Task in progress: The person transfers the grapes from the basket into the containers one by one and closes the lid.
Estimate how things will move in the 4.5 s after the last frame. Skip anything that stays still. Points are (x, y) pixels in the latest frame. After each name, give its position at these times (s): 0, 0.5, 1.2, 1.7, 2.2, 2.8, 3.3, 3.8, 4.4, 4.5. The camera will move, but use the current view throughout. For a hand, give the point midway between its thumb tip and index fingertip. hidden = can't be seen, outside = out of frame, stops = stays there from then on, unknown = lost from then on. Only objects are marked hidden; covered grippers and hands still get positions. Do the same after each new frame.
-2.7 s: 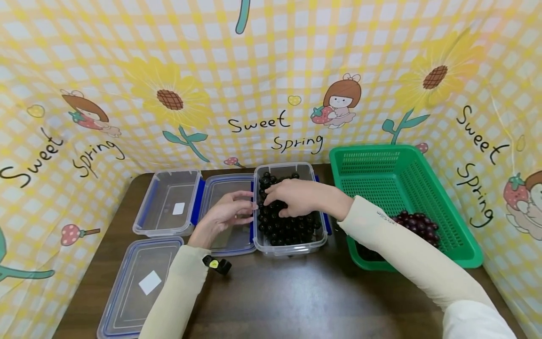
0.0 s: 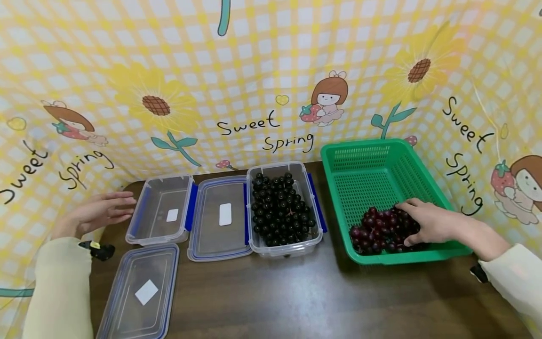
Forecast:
bunch of red grapes: (405, 229) (402, 228) (398, 227) (395, 226) (393, 224) (397, 219) (400, 208) (391, 196) (363, 187) (356, 186)
left hand: (126, 197) (129, 198) (134, 201) stops
right hand: (388, 223) (382, 226) (381, 227) (380, 227) (379, 223) (381, 216) (384, 206) (382, 196) (364, 187) (360, 186)

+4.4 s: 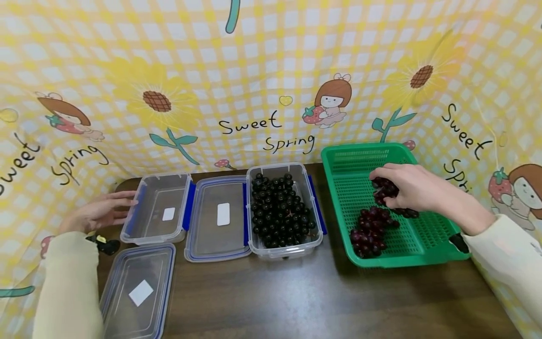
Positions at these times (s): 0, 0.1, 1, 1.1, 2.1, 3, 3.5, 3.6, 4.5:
bunch of red grapes: (391, 195) (387, 194) (318, 181) (303, 180) (200, 194) (153, 206) (148, 212) (148, 214) (151, 220)
right hand: (365, 190) (361, 189) (294, 179) (281, 179) (172, 189) (129, 193) (129, 200) (129, 201) (134, 210)

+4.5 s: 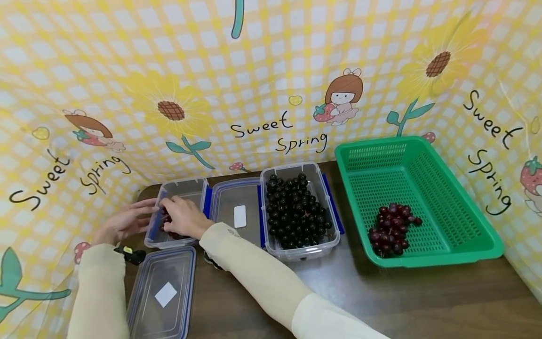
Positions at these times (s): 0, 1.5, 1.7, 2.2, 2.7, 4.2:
right hand: (155, 215) (150, 202) (153, 191) (192, 179) (266, 167) (366, 231)

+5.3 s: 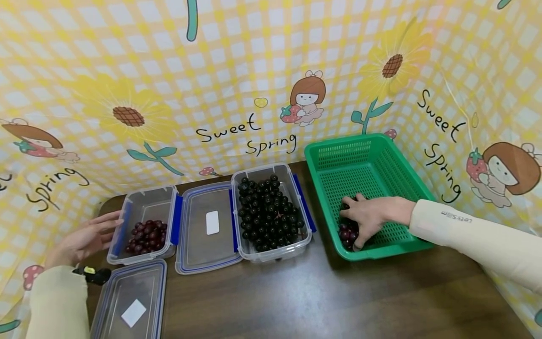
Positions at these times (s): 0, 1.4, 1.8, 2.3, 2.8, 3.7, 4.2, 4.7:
bunch of red grapes: (351, 228) (355, 220) (358, 212) (356, 195) (330, 183) (230, 188) (189, 200) (157, 200)
right hand: (336, 231) (348, 222) (351, 214) (347, 198) (320, 184) (225, 188) (187, 197) (153, 199)

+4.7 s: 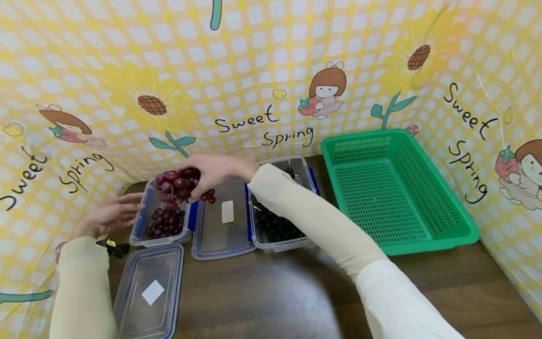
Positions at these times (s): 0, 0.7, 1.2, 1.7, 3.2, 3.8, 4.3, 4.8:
bunch of red grapes: (180, 186) (155, 178) (153, 182) (151, 188) (156, 201) (166, 194) stops
right hand: (173, 186) (146, 181) (147, 184) (147, 187) (146, 197) (136, 208) (134, 215) (132, 213)

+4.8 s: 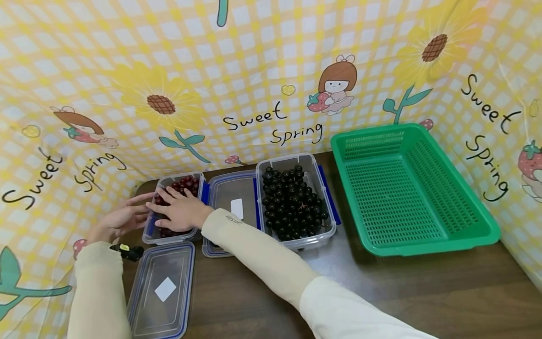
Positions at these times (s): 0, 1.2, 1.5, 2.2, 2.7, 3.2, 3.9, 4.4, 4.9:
left hand: (148, 199) (141, 205) (141, 210) (129, 249) (133, 265) (129, 275) (128, 281) (126, 282) (123, 281)
right hand: (144, 212) (187, 205) (189, 222) (183, 265) (181, 283) stops

